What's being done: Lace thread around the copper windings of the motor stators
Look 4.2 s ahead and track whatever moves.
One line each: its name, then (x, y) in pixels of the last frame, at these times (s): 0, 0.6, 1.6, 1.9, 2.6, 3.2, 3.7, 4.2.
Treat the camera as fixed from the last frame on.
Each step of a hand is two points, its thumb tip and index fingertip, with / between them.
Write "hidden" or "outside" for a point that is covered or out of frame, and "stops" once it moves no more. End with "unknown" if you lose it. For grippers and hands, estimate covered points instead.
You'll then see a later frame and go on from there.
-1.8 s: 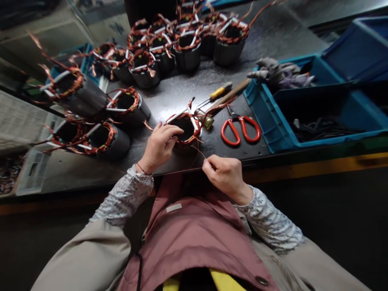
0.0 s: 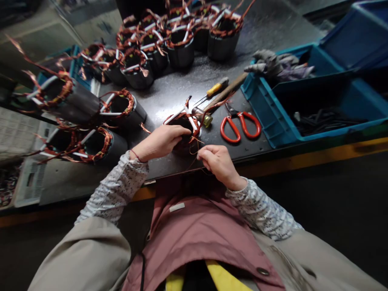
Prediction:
thin tan lacing thread: (195, 148) (200, 151) (194, 148) (190, 149) (200, 166) (226, 203) (249, 222) (274, 242)
left hand: (181, 138)/(192, 135) (184, 141)/(195, 136) (184, 138)/(192, 136) (176, 117)/(171, 128) (208, 194)/(209, 198) (188, 158)/(183, 140) (193, 147)/(191, 142) (195, 150)/(192, 140)
right hand: (200, 153)/(199, 160) (209, 157)/(210, 165) (192, 147)/(191, 154) (197, 166)/(191, 174) (221, 178)/(218, 174) outside unknown

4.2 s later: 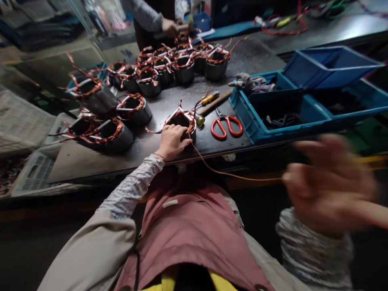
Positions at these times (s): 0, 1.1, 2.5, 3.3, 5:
thin tan lacing thread: (230, 175) (195, 146) (194, 142) (195, 136) hidden
left hand: (189, 139)/(188, 131) (183, 139)/(185, 133) (183, 129)/(190, 128) (204, 147)/(206, 152) (182, 143)/(184, 136)
right hand: (308, 185)/(262, 146) (205, 157)/(199, 156) (200, 147)/(196, 155) (196, 169)/(194, 174) unknown

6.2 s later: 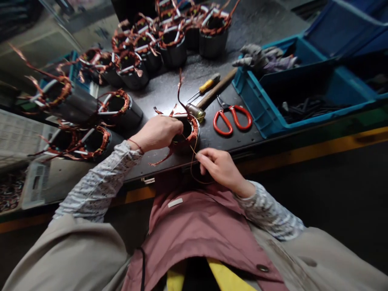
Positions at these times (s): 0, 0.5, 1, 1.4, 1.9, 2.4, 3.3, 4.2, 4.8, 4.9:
motor stator with copper windings: (182, 132) (181, 132) (181, 132) (181, 132) (183, 140) (187, 132) (192, 135) stops
thin tan lacing thread: (193, 154) (198, 163) (203, 157) (197, 151) (198, 211) (202, 182) (205, 160) (206, 143) (210, 156) (207, 155)
left hand: (176, 131)/(178, 136) (202, 145)/(200, 154) (197, 161)/(208, 170) (193, 172)/(202, 171) (193, 149)/(191, 145) (184, 151)/(185, 143) (187, 142)/(197, 137) (192, 136)/(186, 143) (207, 159)/(206, 166) (203, 159)/(203, 167)
right hand: (198, 155)/(198, 164) (205, 182)/(195, 183) (199, 138)/(207, 143) (202, 162)/(198, 168) outside unknown

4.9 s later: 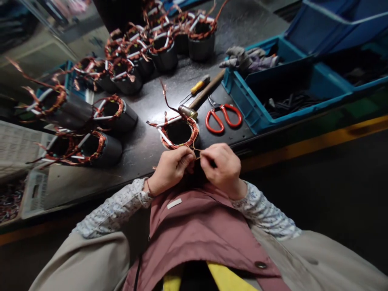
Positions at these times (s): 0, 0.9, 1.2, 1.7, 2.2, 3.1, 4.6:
thin tan lacing thread: (197, 152) (184, 185) (197, 177) (182, 144) (176, 144) (197, 153) (194, 141)
left hand: (193, 156)/(194, 164) (187, 150)/(187, 144) (180, 153)/(179, 140) (165, 142)/(169, 148) (170, 144)/(175, 143) (181, 144)/(184, 144) (187, 117)/(186, 125)
right hand: (201, 157)/(197, 158) (192, 218)/(198, 222) (249, 178)/(214, 183) (188, 141)/(179, 135) (182, 147)/(176, 144) (201, 161)/(208, 172) (201, 146)/(192, 141)

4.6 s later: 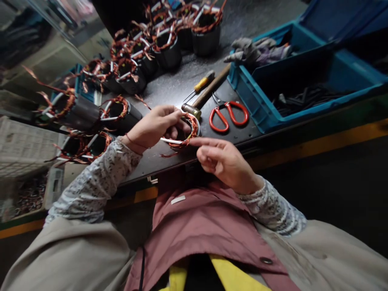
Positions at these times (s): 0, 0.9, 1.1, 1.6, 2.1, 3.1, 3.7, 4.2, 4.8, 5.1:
thin tan lacing thread: (194, 143) (200, 135) (196, 134) (195, 134) (198, 136) (201, 139) (190, 140) (186, 147) (184, 162) (189, 164)
left hand: (188, 117)/(187, 126) (187, 140)/(182, 143) (187, 139)/(182, 142) (188, 139)/(184, 142) (187, 129)/(184, 134) (199, 135)/(198, 138) (191, 147)/(190, 151) (188, 146)/(188, 145) (190, 152)/(190, 143) (191, 152)/(192, 139)
right hand: (201, 149)/(192, 142) (203, 117)/(207, 138) (194, 122)/(203, 135) (193, 121)/(203, 135) (206, 134)/(205, 136) (206, 150)/(204, 150) (192, 143)/(185, 146) (202, 155)/(198, 162) (187, 176)/(183, 179) (194, 165)/(187, 155)

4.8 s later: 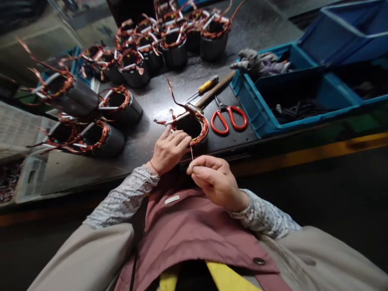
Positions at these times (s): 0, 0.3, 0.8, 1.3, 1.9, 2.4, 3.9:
motor stator with copper windings: (190, 131) (191, 129) (197, 123) (196, 125) (196, 131) (197, 131) (202, 128)
thin tan lacing thread: (192, 154) (195, 157) (203, 156) (203, 151) (205, 161) (204, 161) (204, 148)
left hand: (192, 147)/(193, 138) (194, 147)/(196, 134) (202, 159)/(202, 158) (187, 139)/(191, 139) (194, 146)/(198, 139) (193, 148)/(199, 138) (204, 133)/(202, 139)
right hand: (194, 168)/(189, 171) (201, 157)/(192, 148) (215, 157)/(197, 127) (214, 149)/(211, 156) (210, 162)/(208, 169) (207, 157)/(209, 166) (212, 160)/(204, 161)

